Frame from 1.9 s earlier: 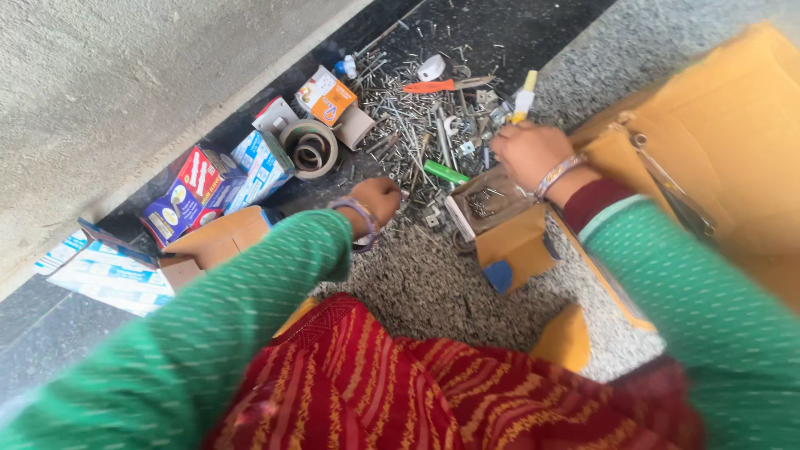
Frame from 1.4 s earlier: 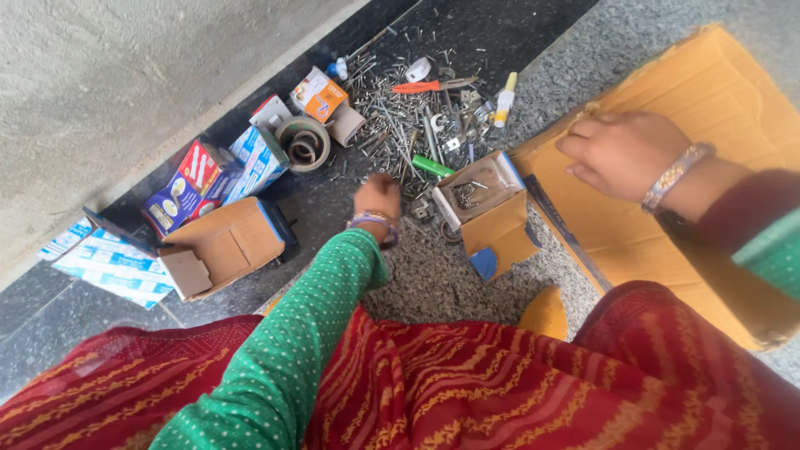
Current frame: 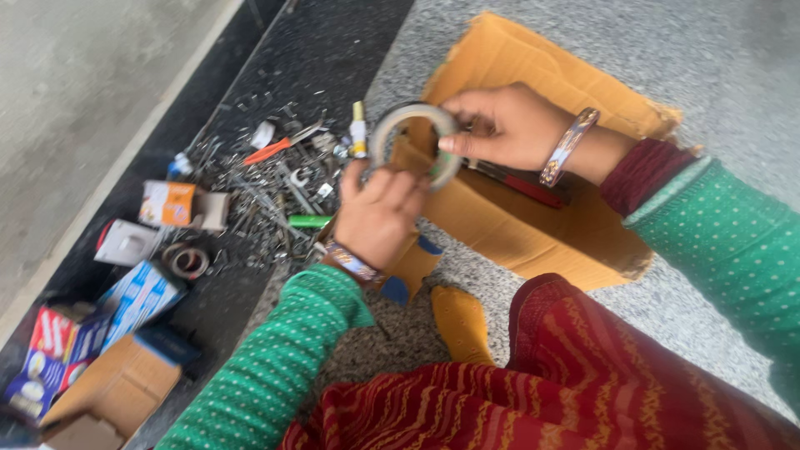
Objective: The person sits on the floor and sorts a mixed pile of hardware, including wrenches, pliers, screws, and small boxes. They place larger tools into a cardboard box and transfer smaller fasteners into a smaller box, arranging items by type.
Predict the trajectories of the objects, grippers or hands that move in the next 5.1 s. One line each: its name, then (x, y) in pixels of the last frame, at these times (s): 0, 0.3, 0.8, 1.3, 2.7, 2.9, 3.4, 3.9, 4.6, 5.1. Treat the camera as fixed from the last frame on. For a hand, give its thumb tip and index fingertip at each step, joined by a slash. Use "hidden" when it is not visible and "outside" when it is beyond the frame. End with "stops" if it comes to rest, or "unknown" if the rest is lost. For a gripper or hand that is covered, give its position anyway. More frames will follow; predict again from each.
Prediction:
large tape roll: (414, 146) (528, 137) (560, 207) (546, 219) stops
small black and red tape rolls: (186, 260) (186, 260) (186, 260) (186, 260) (186, 260) (186, 260) (193, 250) (200, 239) (406, 131) (530, 138)
left hand: (410, 207)/(424, 180) (510, 191)/(525, 167) (519, 196)/(511, 187) (522, 197)/(509, 190) (364, 197)/(343, 151) (246, 209)/(206, 186) (184, 250)/(178, 244) (188, 241)/(182, 237) (390, 150)/(395, 115) (502, 166)/(493, 119)
right hand: (452, 150)/(443, 119) (539, 135)/(535, 118) (561, 192)/(543, 186) (529, 225)/(522, 200) (450, 116)/(453, 85) (366, 186)/(342, 144) (344, 217)/(309, 185) (352, 215)/(330, 181) (424, 174)/(411, 148) (534, 174)/(523, 160)

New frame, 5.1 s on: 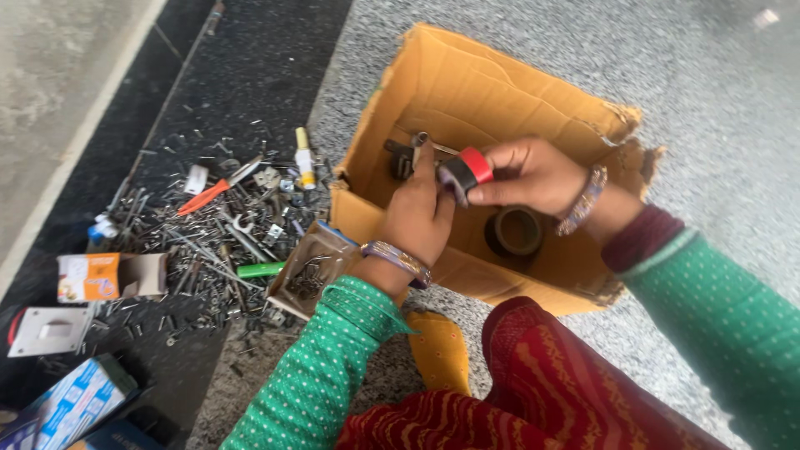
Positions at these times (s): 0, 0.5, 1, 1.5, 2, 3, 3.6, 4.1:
small black and red tape rolls: (464, 174) (521, 213) (510, 223) (499, 230) stops
green plastic tool: (260, 269) (260, 269) (260, 269) (260, 269) (260, 269) (286, 250) (248, 204) (483, 135)
left hand: (444, 193)/(428, 142) (456, 219)/(451, 175) (455, 216)/(448, 173) (455, 213)/(444, 167) (312, 225)/(276, 178) (270, 267)/(270, 239) (240, 233)/(232, 214) (432, 220)/(424, 173)
right hand: (480, 199)/(466, 184) (517, 229)/(525, 217) (511, 234)/(512, 226) (476, 182)/(473, 176) (331, 223)/(316, 196) (330, 290)/(300, 273) (291, 243)/(261, 191) (490, 144)/(487, 131)

